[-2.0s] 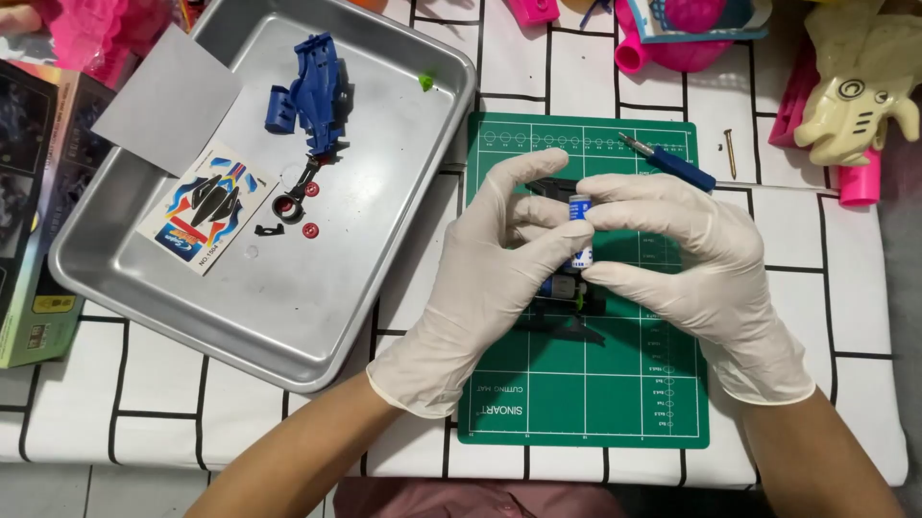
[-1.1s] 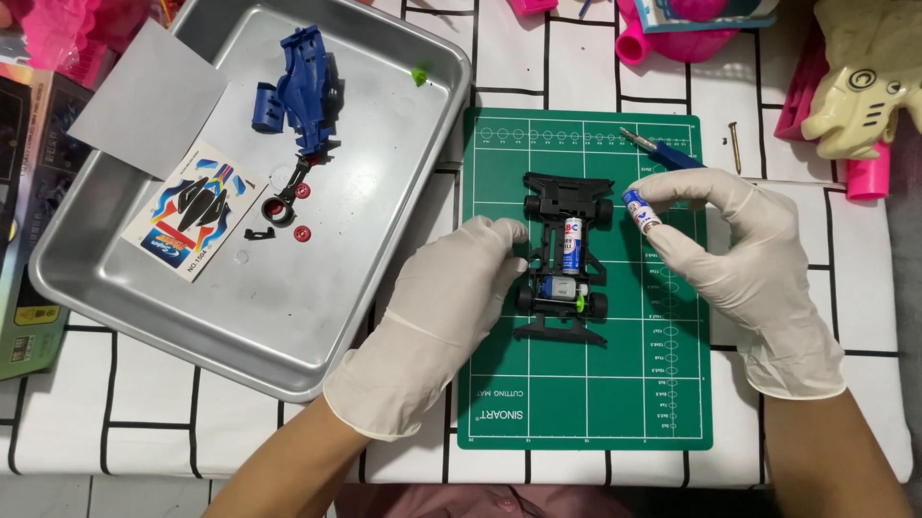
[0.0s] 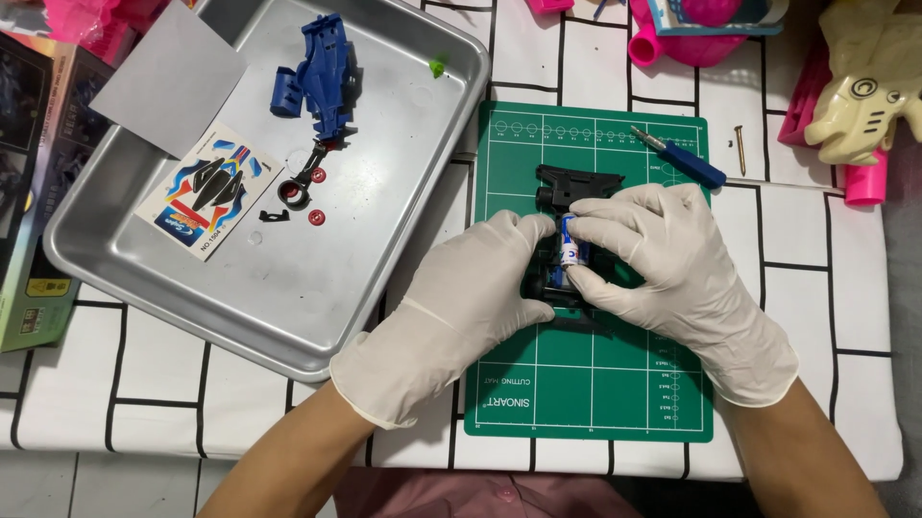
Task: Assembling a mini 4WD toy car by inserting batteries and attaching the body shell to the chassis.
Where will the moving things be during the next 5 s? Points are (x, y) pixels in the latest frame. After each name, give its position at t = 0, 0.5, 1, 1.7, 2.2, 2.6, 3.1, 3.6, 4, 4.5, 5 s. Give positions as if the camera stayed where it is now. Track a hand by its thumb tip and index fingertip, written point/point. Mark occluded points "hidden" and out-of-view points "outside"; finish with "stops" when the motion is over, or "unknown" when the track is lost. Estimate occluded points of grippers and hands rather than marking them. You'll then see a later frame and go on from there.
left hand: (552, 320)/(550, 231) (548, 318)/(538, 252) (539, 315)/(537, 253) (537, 309)/(535, 254) (539, 311)/(532, 258) (541, 315)/(535, 254) (543, 317)/(543, 236) (545, 319)/(542, 244) (542, 317)/(539, 253) (574, 270)/(544, 253) (597, 249)/(522, 184)
right hand: (564, 260)/(573, 225) (569, 246)/(568, 221) (564, 248)/(566, 236) (565, 245)/(563, 248) (570, 250)/(560, 249) (603, 258)/(561, 256) (608, 229)/(601, 210) (565, 249)/(565, 237) (563, 254)/(568, 247) (581, 266)/(567, 248) (623, 271)/(576, 248)

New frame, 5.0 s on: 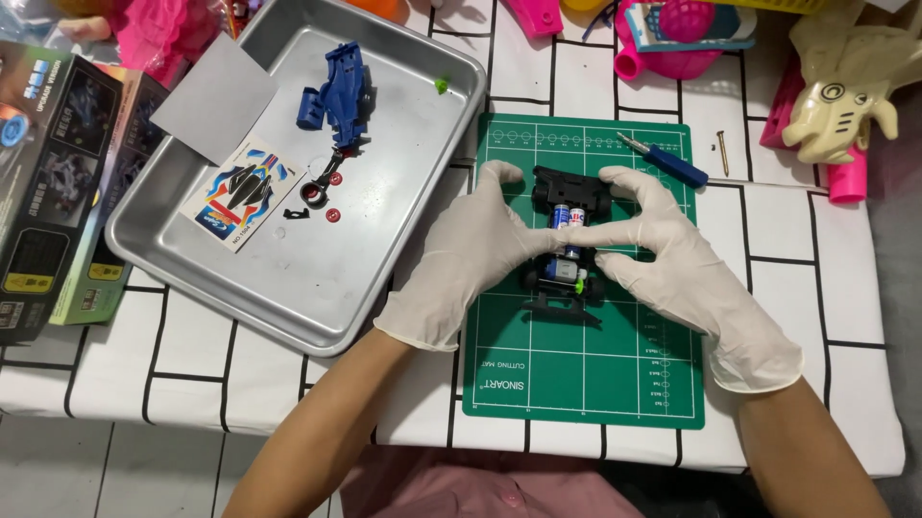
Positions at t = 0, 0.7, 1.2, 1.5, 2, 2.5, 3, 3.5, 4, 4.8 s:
blue and white AA battery: (560, 224) (570, 232) (568, 241) (575, 251) stops
blue and white AA battery: (576, 226) (587, 233) (585, 244) (594, 253) stops
black toy car chassis: (566, 245) (577, 246) (575, 251) (585, 260) stops
left hand: (580, 236)/(516, 184) (592, 265)/(560, 201) (590, 269)/(575, 238) (597, 281)/(582, 249) (599, 283)/(558, 258) (599, 284)/(562, 259) (599, 283)/(561, 259) (598, 284)/(561, 258) (598, 284)/(552, 257) (594, 290)/(579, 254)
right hand: (609, 262)/(564, 240) (638, 260)/(570, 251) (669, 199)/(680, 132) (607, 232)/(604, 188) (597, 228)/(612, 208) (598, 226)/(619, 218) stops

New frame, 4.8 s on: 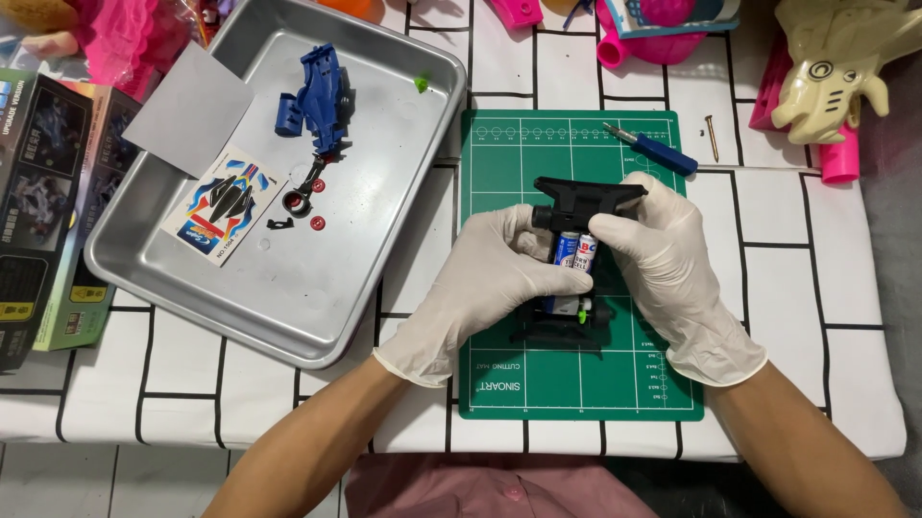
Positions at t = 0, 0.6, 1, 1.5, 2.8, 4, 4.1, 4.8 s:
blue and white AA battery: (566, 252) (561, 255) (559, 255) (558, 254) (567, 251) (540, 233) stops
blue and white AA battery: (585, 255) (578, 259) (576, 259) (575, 258) (586, 255) (556, 233) stops
black toy car chassis: (575, 262) (568, 262) (566, 264) (566, 262) (573, 262) (548, 253) stops
left hand: (581, 287)/(566, 250) (586, 288)/(566, 250) (585, 288)/(568, 249) (586, 289)/(568, 247) (585, 291)/(570, 245) (558, 262)/(509, 189) (558, 264)/(509, 190) (557, 245)/(508, 181)
right hand: (584, 221)/(597, 210) (568, 228)/(588, 204) (558, 229)/(583, 211) (554, 227)/(581, 214) (583, 226)/(610, 221) (583, 207)/(577, 173) (585, 207)/(575, 173) (583, 204)/(578, 165)

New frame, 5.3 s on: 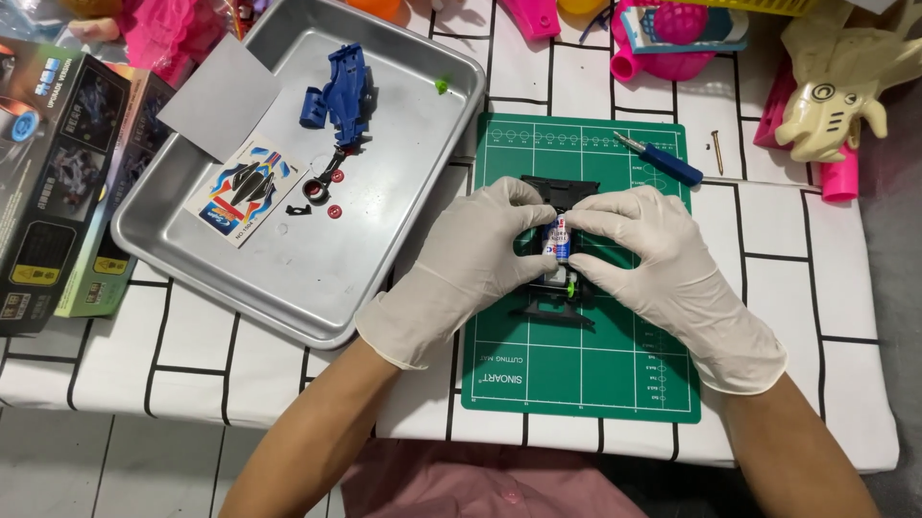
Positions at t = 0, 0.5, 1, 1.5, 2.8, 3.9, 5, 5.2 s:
blue and white AA battery: (550, 239) hidden hidden hidden (314, 277) (336, 236) stops
blue and white AA battery: (562, 237) (564, 247) (562, 256) (568, 254) (337, 275) (361, 250) stops
black toy car chassis: (556, 253) (554, 266) (554, 266) (554, 266) (554, 266) (552, 274) (568, 267) (569, 268)
small black ring-shaped plastic part: (316, 190) (316, 190) (316, 190) (316, 190) (316, 190) (310, 168) hidden hidden
left hand: (551, 259)/(555, 218) (556, 253)/(558, 235) (572, 234)/(573, 225) (560, 209)/(568, 208) (333, 259)/(337, 259) (307, 170)/(321, 147) (529, 230)/(531, 197) (536, 235)/(536, 205)
right hand: (574, 252)/(566, 215) (566, 262)/(561, 199) (566, 270)/(559, 186) (566, 249)/(576, 183) (618, 224)/(611, 199) (569, 235)/(583, 193) (588, 225)/(578, 185) (581, 233)/(580, 191)

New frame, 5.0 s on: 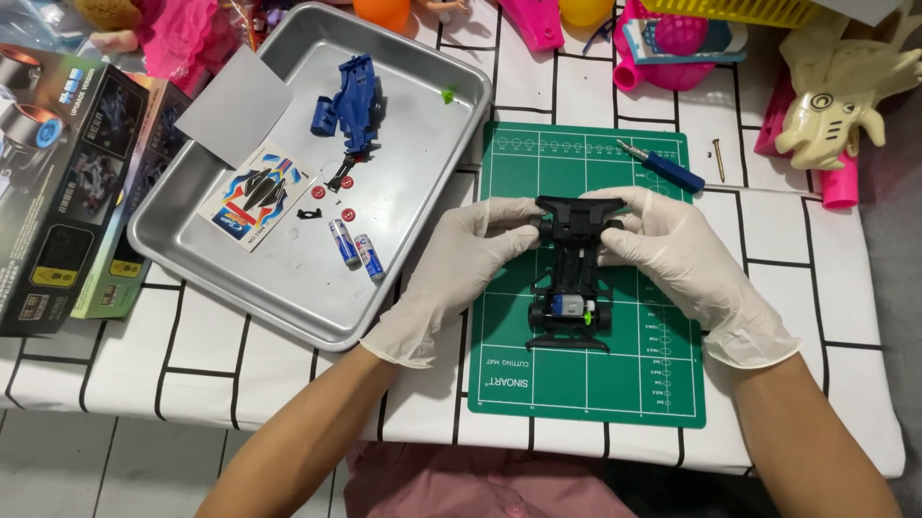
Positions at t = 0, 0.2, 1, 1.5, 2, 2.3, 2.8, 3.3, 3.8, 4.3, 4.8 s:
left hand: (534, 235)/(537, 203) (542, 240)/(541, 211) (542, 246)/(542, 217) (543, 245)/(543, 223) (543, 243)/(544, 219) (545, 237)/(549, 209) (542, 238)/(540, 213) stops
right hand: (592, 232)/(582, 192) (585, 239)/(584, 198) (587, 241)/(590, 207) (586, 243)/(588, 210) (585, 242)/(588, 210) (593, 238)/(598, 206) (587, 238)/(592, 208) stops

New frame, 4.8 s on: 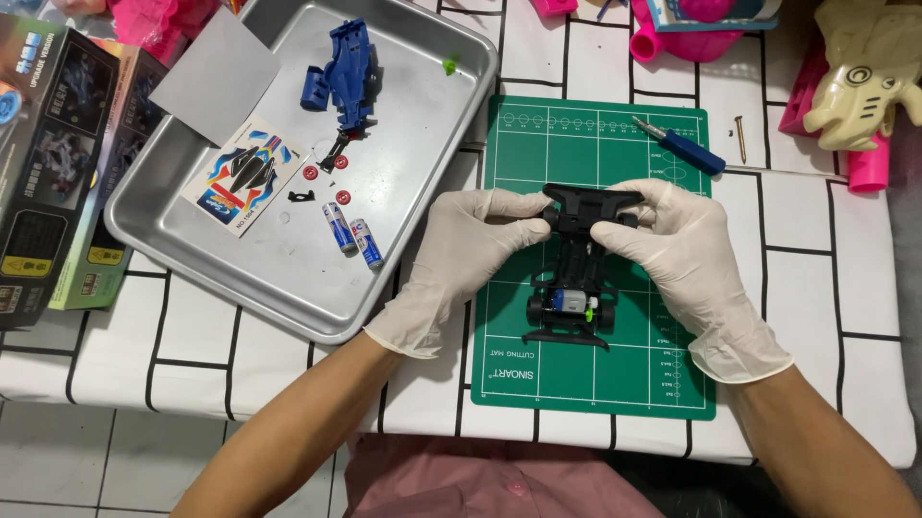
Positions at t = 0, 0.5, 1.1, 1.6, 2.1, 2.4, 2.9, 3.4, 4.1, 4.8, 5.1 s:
blue and white AA battery: (366, 242) (366, 242) (366, 242) (366, 242) (366, 242) (366, 242) (365, 241) (364, 240) (599, 212) (618, 214) (599, 241)
black toy car chassis: (579, 263) (581, 265) (579, 269) (585, 261) (585, 267) (580, 263) (579, 277) (588, 284) stops
left hand: (549, 230)/(547, 205) (552, 232)/(549, 208) (553, 233)/(551, 208) (554, 210)/(556, 191) (559, 218)/(552, 197) (546, 209)/(537, 165) (391, 213)/(408, 188) (364, 251)/(387, 250) (612, 231)/(608, 191) (634, 239)/(621, 174) (607, 250)/(637, 203)
right hand: (594, 231)/(601, 196) (594, 234)/(601, 199) (594, 236)/(602, 199) (601, 227)/(601, 189) (607, 221)/(603, 182) (614, 219)/(610, 176) (613, 217)/(607, 189) (630, 203)/(625, 173) (651, 211)/(649, 192) (620, 230)/(632, 203) (614, 249)/(615, 217)

